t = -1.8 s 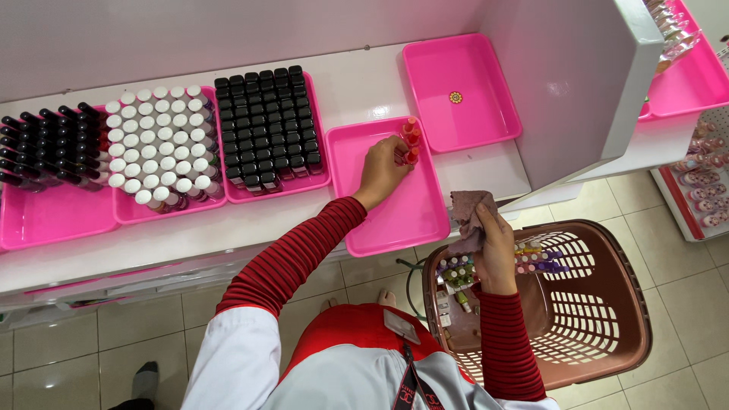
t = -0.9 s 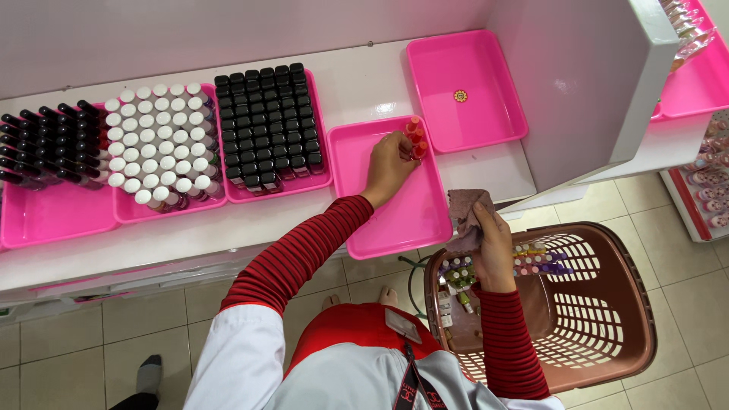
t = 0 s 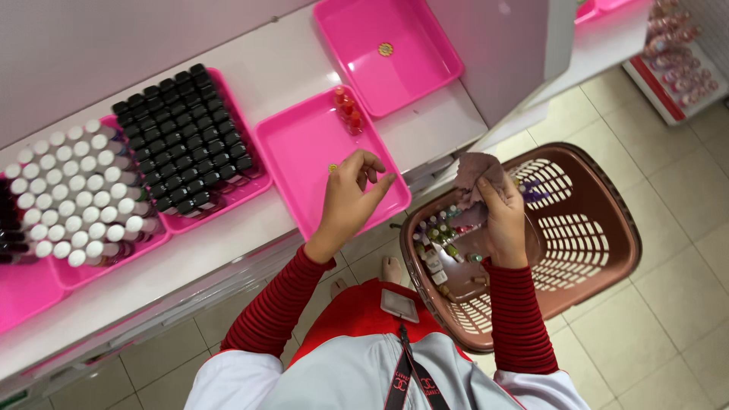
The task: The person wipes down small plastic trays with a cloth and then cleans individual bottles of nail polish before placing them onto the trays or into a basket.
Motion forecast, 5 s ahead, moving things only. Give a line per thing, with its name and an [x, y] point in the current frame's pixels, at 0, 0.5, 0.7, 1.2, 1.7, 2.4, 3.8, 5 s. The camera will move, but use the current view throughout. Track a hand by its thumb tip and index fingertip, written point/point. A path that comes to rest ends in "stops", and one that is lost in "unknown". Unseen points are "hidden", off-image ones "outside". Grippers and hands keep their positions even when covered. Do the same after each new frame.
mauve cleaning cloth: [476, 178] [544, 242] [550, 262] [556, 278] [568, 286] [529, 276] [402, 202] [355, 218]
gold-brown nail polish bottle: hidden [489, 280] [489, 280] [489, 280] [496, 273] [512, 259] [374, 197] hidden
left hand: [393, 177]/[384, 170] [481, 246]/[480, 241] [474, 260]/[471, 254] [471, 280]/[467, 282] [472, 278]/[470, 282] [507, 248]/[518, 242] [381, 211]/[371, 190] [359, 223]/[354, 221]
right hand: [480, 180]/[484, 168] [536, 250]/[527, 230] [549, 270]/[533, 253] [559, 288]/[543, 269] [570, 295]/[560, 273] [534, 251]/[510, 242] [420, 185]/[399, 180] [349, 198]/[337, 206]

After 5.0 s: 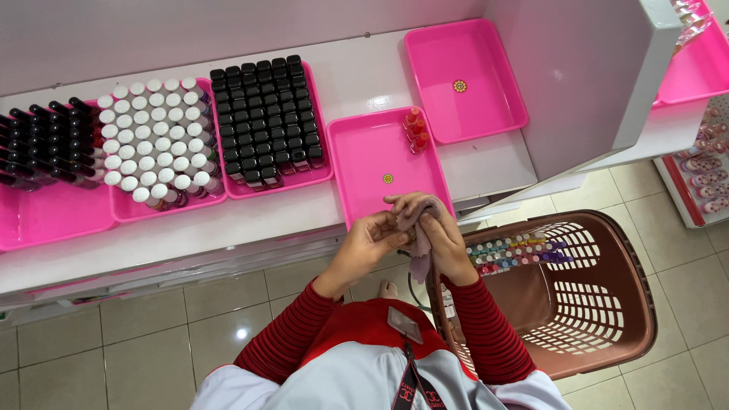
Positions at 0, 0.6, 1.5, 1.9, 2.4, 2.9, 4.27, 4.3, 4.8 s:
mauve cleaning cloth: [419, 228] [408, 219] [478, 222] [495, 226] [494, 227] [534, 249] [554, 314] [555, 315] [550, 322]
left hand: [416, 234]/[411, 231] [410, 222]/[405, 207] [425, 178]/[419, 159] [425, 166]/[417, 151] [425, 169]/[411, 154] [465, 218]/[459, 208] [437, 335]/[432, 328] [436, 335]/[431, 328] [437, 329]/[432, 325]
right hand: [420, 208]/[404, 213] [412, 220]/[394, 210] [492, 215]/[485, 219] [511, 215]/[503, 214] [504, 215]/[496, 206] [538, 249]/[540, 243] [548, 316]/[549, 300] [547, 316]/[549, 300] [549, 324]/[551, 309]

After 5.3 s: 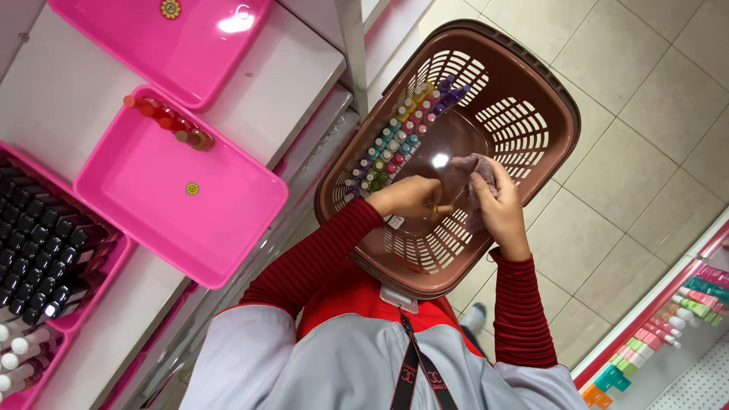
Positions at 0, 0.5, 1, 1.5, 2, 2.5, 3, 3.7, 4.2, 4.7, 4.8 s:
mauve cleaning cloth: [475, 177] [394, 174] [263, 253] [213, 253] [212, 252] [195, 277] [224, 259] [289, 188] [288, 191] [311, 170] [336, 164]
gold-brown nail polish bottle: [439, 211] [364, 188] [300, 214] [237, 240] [176, 266] [153, 270] [161, 227] [202, 152] [202, 153] [203, 147] [203, 147]
left hand: [436, 219]/[436, 204] [365, 206]/[362, 176] [255, 254]/[252, 232] [220, 249]/[202, 243] [189, 274]/[162, 264] [152, 287]/[128, 274] [178, 233]/[153, 224] [219, 169]/[195, 164] [217, 169]/[194, 165] [212, 221]/[201, 218] [243, 237]/[234, 235]
right hand: [472, 173]/[474, 152] [426, 170]/[398, 114] [253, 243]/[229, 237] [190, 223]/[180, 229] [182, 216]/[174, 216] [166, 243]/[142, 236] [193, 232]/[198, 246] [275, 151]/[273, 165] [270, 154]/[268, 165] [301, 138]/[296, 150] [326, 131]/[318, 137]

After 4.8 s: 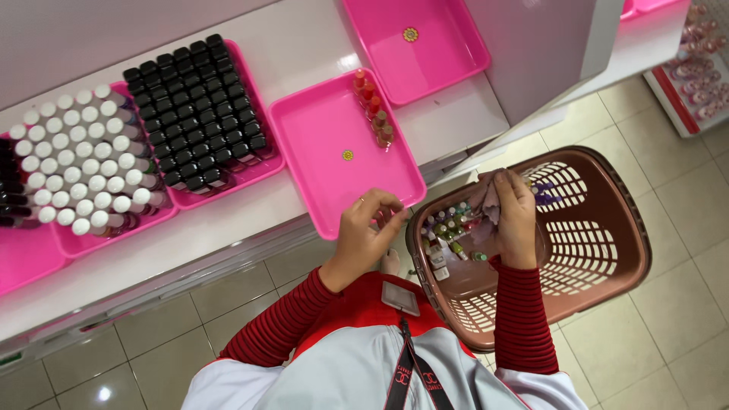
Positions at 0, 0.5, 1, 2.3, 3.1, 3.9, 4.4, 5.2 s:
mauve cleaning cloth: [486, 198] [560, 254] [569, 287] [503, 221] [365, 201] [364, 173] [340, 213] [343, 206]
mint green nail polish bottle: [480, 257] [480, 257] hidden [488, 212] [356, 174] [325, 190] [346, 201] [344, 197]
left hand: [405, 212]/[400, 207] [477, 258]/[480, 248] [484, 254]/[482, 258] [481, 206]/[489, 195] [351, 197]/[345, 182] [333, 203]/[330, 185] [341, 221]/[341, 210] [345, 216]/[338, 202]
right hand: [498, 171]/[484, 172] [578, 233]/[562, 231] [588, 267]/[570, 265] [515, 201]/[492, 181] [366, 182]/[368, 173] [393, 159]/[374, 148] [335, 219]/[325, 208] [343, 184]/[336, 186]

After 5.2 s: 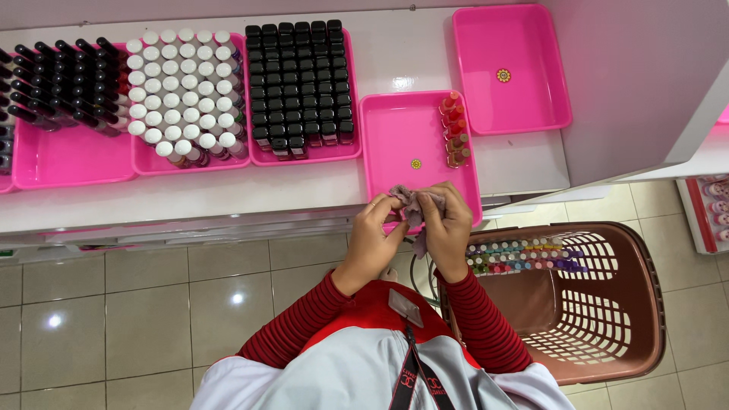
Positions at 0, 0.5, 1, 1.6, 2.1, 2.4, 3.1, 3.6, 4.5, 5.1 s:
mauve cleaning cloth: [415, 212] [422, 209] [427, 220] [507, 221] [501, 218] [499, 219] [510, 221] [589, 275] [566, 333] [571, 338]
mint green nail polish bottle: [423, 204] [422, 202] [417, 201] [455, 171] [458, 171] [460, 171] [457, 165] stops
left hand: [409, 222]/[408, 207] [415, 218]/[417, 208] [416, 210]/[410, 194] [452, 184]/[450, 166] [452, 183]/[448, 166] [454, 184]/[449, 171] [455, 187]/[455, 179] [512, 261]/[504, 255] [463, 281]/[457, 284] [477, 293]/[468, 291]
right hand: [422, 192]/[414, 192] [434, 201]/[432, 185] [422, 210]/[424, 196] [502, 209]/[497, 212] [501, 207]/[498, 209] [502, 207]/[498, 210] [513, 212]/[507, 213] [592, 265]/[588, 266] [570, 326]/[578, 318] [570, 327]/[578, 321]

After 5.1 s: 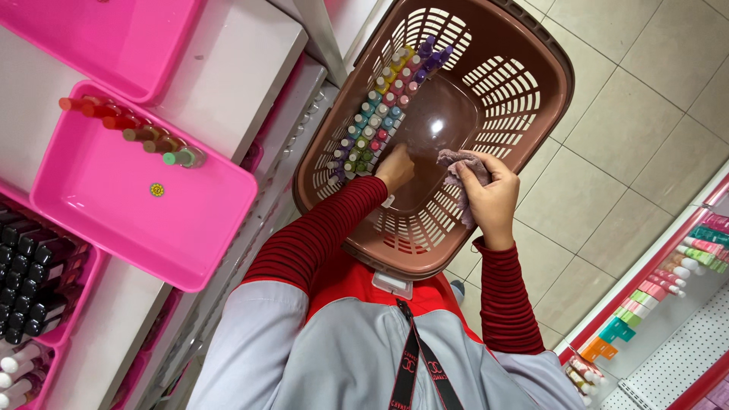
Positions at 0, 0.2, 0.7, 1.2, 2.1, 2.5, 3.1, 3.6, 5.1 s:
mauve cleaning cloth: [465, 174] [466, 176] [468, 177] [392, 168] [202, 243] [176, 268] [153, 270] [196, 233] [213, 233]
olive green nail polish bottle with white cap: hidden hidden hidden [374, 187] [256, 253] [202, 283] [174, 280] [50, 217] [49, 196]
left hand: [401, 170]/[396, 174] [398, 164]/[392, 167] [407, 172]/[404, 169] [367, 201]/[375, 191] [199, 268]/[177, 261] [178, 296]/[182, 270] [186, 284]/[141, 275] [74, 223]/[22, 229] [38, 202]/[31, 213]
right hand: [456, 164]/[459, 150] [461, 165]/[462, 150] [463, 165]/[466, 151] [410, 166]/[387, 126] [184, 232]/[206, 242] [156, 252]/[189, 265] [129, 266]/[145, 264] [171, 205]/[186, 215] [196, 206]/[204, 223]

